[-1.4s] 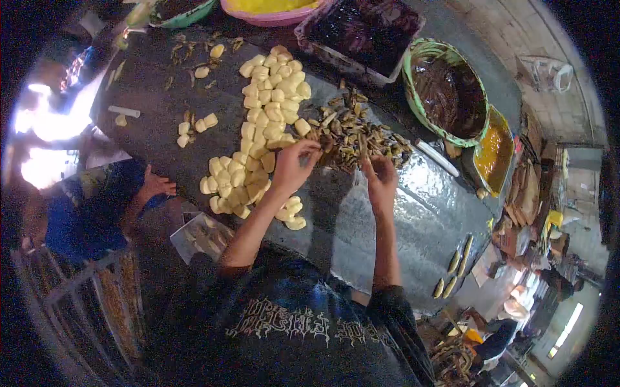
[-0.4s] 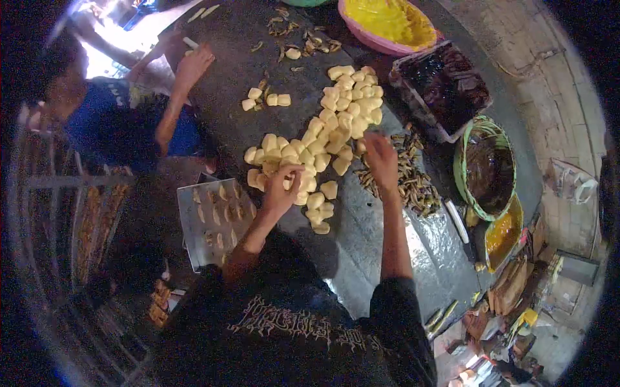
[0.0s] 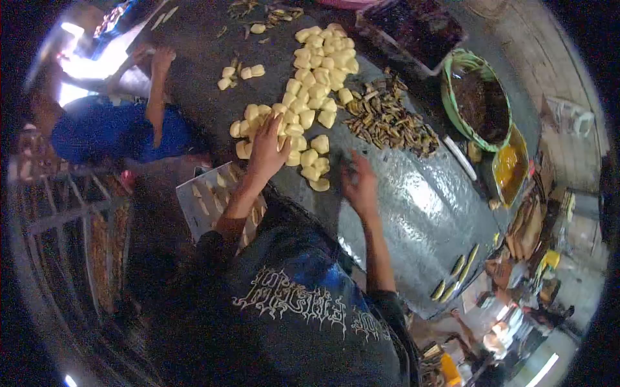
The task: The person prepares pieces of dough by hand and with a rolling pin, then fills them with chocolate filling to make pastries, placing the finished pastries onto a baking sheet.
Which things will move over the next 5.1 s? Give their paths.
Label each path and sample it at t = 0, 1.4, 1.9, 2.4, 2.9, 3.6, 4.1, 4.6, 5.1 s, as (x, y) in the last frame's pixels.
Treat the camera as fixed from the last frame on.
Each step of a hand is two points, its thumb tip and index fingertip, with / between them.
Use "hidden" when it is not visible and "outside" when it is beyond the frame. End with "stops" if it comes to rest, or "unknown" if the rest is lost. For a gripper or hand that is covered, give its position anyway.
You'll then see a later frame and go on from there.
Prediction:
dough piece: (278, 135) (417, 280) (392, 241) (384, 202) stops
oblong filled pastry: (458, 265) (458, 265) (458, 265) (458, 265) (460, 273) (395, 255) (236, 256) (229, 248) hidden
left hand: (288, 137)/(282, 115) (424, 306)/(415, 302) (427, 272)/(431, 268) (394, 221)/(393, 206) (440, 275)/(443, 268) (305, 305)/(302, 300) (290, 323)/(286, 315) (299, 318)/(284, 310) (299, 311)/(286, 301)
right hand: (346, 169)/(353, 151) (410, 294)/(400, 281) (414, 273)/(419, 260) (436, 275)/(445, 268) (459, 279)/(468, 274) (393, 272)/(389, 266) (228, 262)/(232, 254) (220, 260)/(224, 254) (281, 272)/(278, 264)

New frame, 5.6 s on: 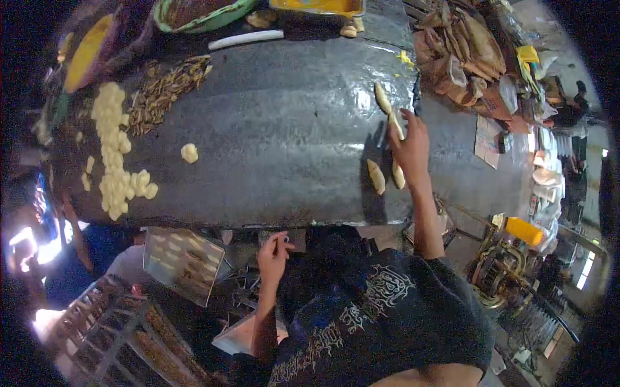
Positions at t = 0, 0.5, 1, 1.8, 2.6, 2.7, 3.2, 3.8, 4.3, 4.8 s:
oblong filled pastry: (382, 97) (382, 97) (371, 99) (199, 307) (198, 289) stops
oblong filled pastry: (395, 126) (406, 133) (426, 158) (189, 285) (154, 265) stops
oblong filled pastry: (398, 174) (398, 174) (398, 174) (398, 174) (398, 174) (398, 174) (398, 174) (398, 174) (398, 174) (379, 190)
left hand: (284, 239)/(286, 235) (393, 120)/(371, 110) (371, 97)/(367, 98) (198, 308)/(202, 309) (199, 292)/(199, 294) (198, 293)/(199, 294) (197, 294)/(196, 297) (215, 296)/(209, 295) (263, 259)/(263, 257) (261, 271)/(254, 272)
right hand: (394, 123)/(404, 112) (411, 138)/(409, 134) (431, 166)/(428, 159) (186, 291)/(188, 284) (156, 266)/(154, 261) (156, 269)/(154, 264) (160, 269)/(161, 267) (203, 269)/(201, 263) (409, 196)/(414, 185) (375, 174)/(360, 172)

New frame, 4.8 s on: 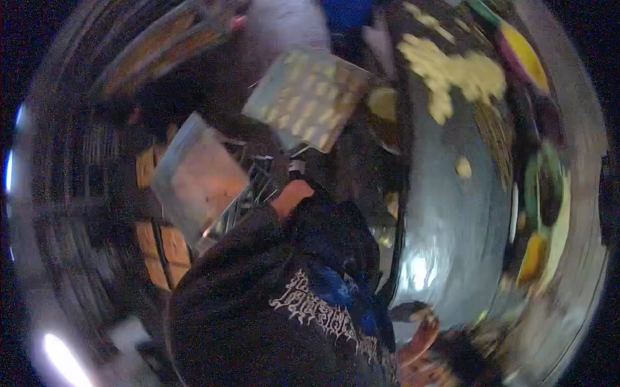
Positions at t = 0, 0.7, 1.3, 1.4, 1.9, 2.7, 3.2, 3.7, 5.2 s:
oblong filled pastry: (421, 314) (272, 70) (279, 75) (277, 68) (280, 70) (280, 73) (280, 73) (280, 73) hidden
oblong filled pastry: hidden hidden hidden hidden hidden hidden hidden (427, 308) (245, 95)
left hand: (309, 196)/(302, 185) (292, 176)/(272, 168) (292, 178)/(274, 168) (292, 183)/(275, 171) (289, 189)/(273, 178) (286, 187)/(269, 177) (291, 191)/(275, 181) (312, 205)/(305, 191) (248, 99)/(247, 103)
right hand: (435, 311)/(435, 300) (270, 68)/(277, 70) (275, 77)/(283, 73) (272, 69)/(281, 68) (276, 75)/(285, 71) (289, 78)/(298, 80) (312, 129)/(314, 121) (418, 302)/(432, 307) (283, 95)/(284, 92)

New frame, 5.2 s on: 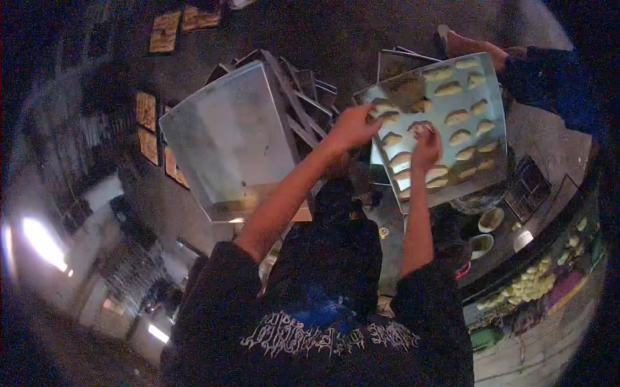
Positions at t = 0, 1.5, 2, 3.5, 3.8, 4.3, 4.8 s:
oblong filled pastry: hidden (337, 158) (185, 190) (198, 199) (196, 203) (202, 226) hidden
oblong filled pastry: hidden (321, 148) (173, 187) (180, 190) (185, 203) (186, 226) hidden
oblong filled pastry: (438, 74) (455, 66) (206, 111) (169, 103) (173, 128) (166, 150) hidden
oblong filled pastry: hidden (407, 70) (194, 128) (172, 121) (178, 147) (175, 177) hidden
oblong filled pastry: (382, 104) (357, 105) (178, 160) (167, 158) (179, 178) (181, 205) hidden
metal baking tray with pastries: (438, 131) (438, 133) (265, 150) (237, 146) (235, 150) (234, 153) (231, 154)
empty metal baking tray: (235, 145) (179, 245) (211, 273) (229, 267) (228, 263) (221, 267) (170, 331)
left hand: (382, 123)/(374, 113) (170, 306)/(171, 298) (204, 294)/(209, 293) (225, 281)/(227, 280) (225, 281)/(226, 276) (213, 287)/(213, 282) (157, 363)/(149, 354)
right hand: (424, 130)/(428, 124) (446, 238)/(438, 228) (288, 238)/(287, 233) (278, 221)/(280, 219) (283, 190)/(285, 196) (282, 214)/(292, 206) (402, 264)/(407, 256)

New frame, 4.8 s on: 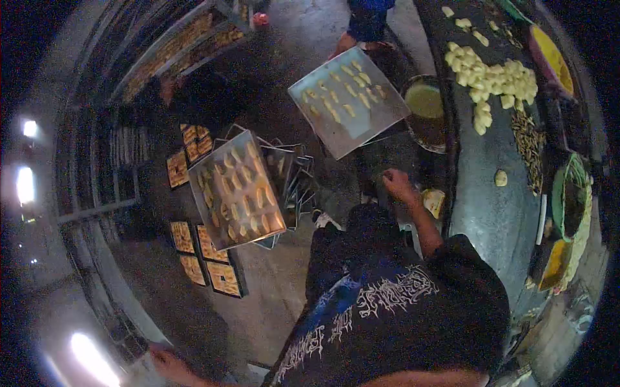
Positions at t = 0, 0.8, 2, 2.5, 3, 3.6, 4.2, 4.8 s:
dough piece: (501, 178) (501, 178) (501, 178) (501, 178) (496, 169) (542, 253) (585, 195) (564, 191)
empty metal baking tray: (179, 314) (305, 94) (345, 96) (352, 92) stops
left hand: (154, 346)/(150, 345) (192, 127)/(199, 129) (325, 143)/(329, 136) (318, 150)/(318, 148) (402, 156)/(400, 152) (551, 269)/(549, 261) (548, 157)/(551, 154) (544, 146)/(544, 148)
right hand: (384, 178)/(386, 172) (434, 113)/(398, 136) (381, 126)/(384, 123) (432, 221)/(439, 215) (494, 168)/(501, 166) (541, 262)/(541, 242) (584, 192)/(581, 195) (566, 191)/(567, 187)

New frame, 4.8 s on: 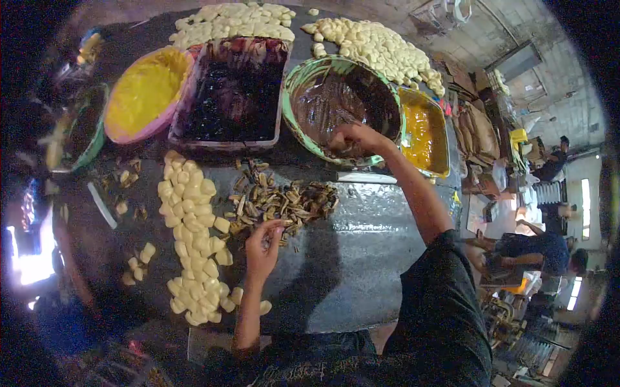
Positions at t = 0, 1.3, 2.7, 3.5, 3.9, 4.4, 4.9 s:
dough piece: (339, 145) (333, 322) (286, 271) (480, 356) (488, 348) (385, 307) (375, 288)
brown banana slice: (283, 223) (322, 326) (316, 302) (486, 369) hidden hidden hidden
left hand: (278, 229)/(281, 223) (328, 340)/(328, 324) (272, 289)/(282, 251) (462, 363)/(471, 331) (451, 327)/(446, 312) (385, 309)/(377, 303) (371, 288)/(369, 280)
right hand: (340, 144)/(334, 133) (381, 331)/(373, 320) (318, 302)/(315, 299) (481, 368)/(487, 374) (500, 379)/(519, 370) (394, 313)/(398, 308) (380, 285)/(394, 276)

